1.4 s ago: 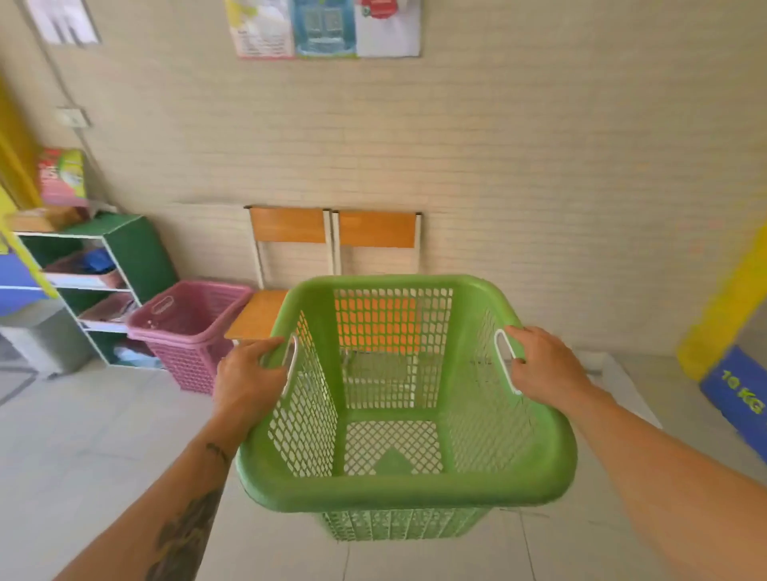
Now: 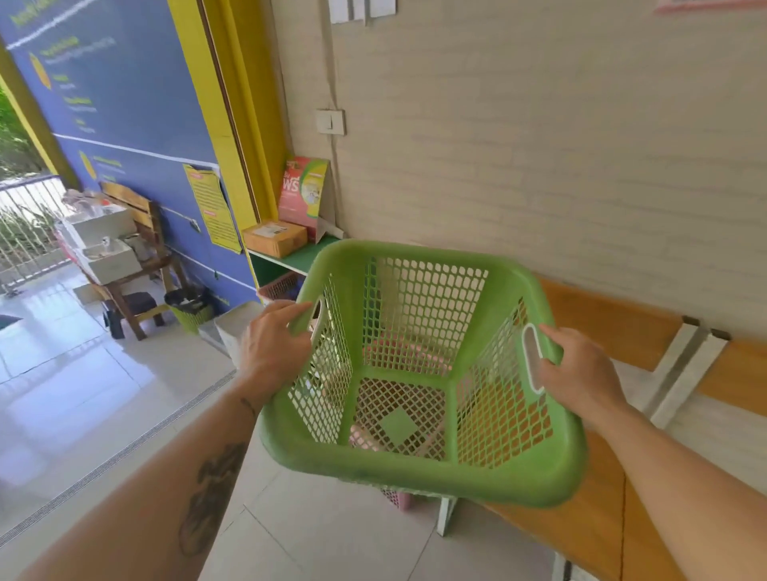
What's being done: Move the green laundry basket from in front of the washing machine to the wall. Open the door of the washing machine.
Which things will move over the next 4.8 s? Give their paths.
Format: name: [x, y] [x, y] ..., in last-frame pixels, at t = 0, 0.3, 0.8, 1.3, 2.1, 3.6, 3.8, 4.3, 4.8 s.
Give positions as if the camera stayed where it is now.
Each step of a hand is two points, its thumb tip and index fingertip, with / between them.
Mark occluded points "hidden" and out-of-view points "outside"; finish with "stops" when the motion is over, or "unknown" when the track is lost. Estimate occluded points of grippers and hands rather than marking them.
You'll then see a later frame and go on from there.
green laundry basket: [419, 377] [418, 329] [395, 300] [390, 344] [391, 359] hidden hidden hidden hidden
left hand: [307, 331]/[313, 303] [340, 280]/[347, 262] [350, 262]/[359, 251] [347, 321]/[363, 311] [369, 336]/[380, 333] unknown
right hand: [535, 347]/[540, 322] [516, 335]/[524, 308] [474, 305]/[485, 292] [445, 376]/[461, 357] [453, 384]/[468, 378] unknown

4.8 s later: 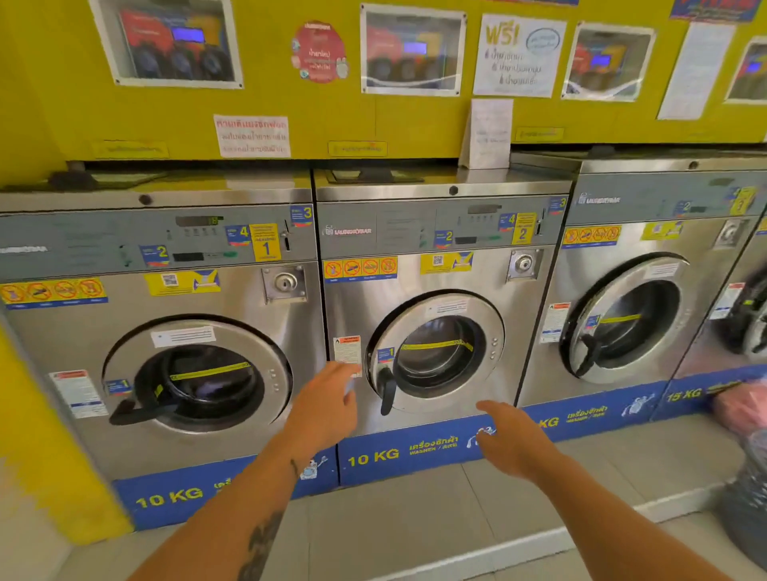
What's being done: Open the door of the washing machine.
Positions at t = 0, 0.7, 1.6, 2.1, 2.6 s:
round washing machine door: [436, 352] [445, 343] [455, 364] [516, 390] [558, 378]
left hand: [349, 395]/[360, 370] [394, 318]/[406, 307] [417, 345]/[432, 327] [505, 374]/[538, 359] [597, 372]/[618, 343]
right hand: [480, 431]/[479, 403] [412, 387]/[413, 375] [422, 417]/[420, 404] [549, 418]/[547, 405] [654, 400]/[636, 389]

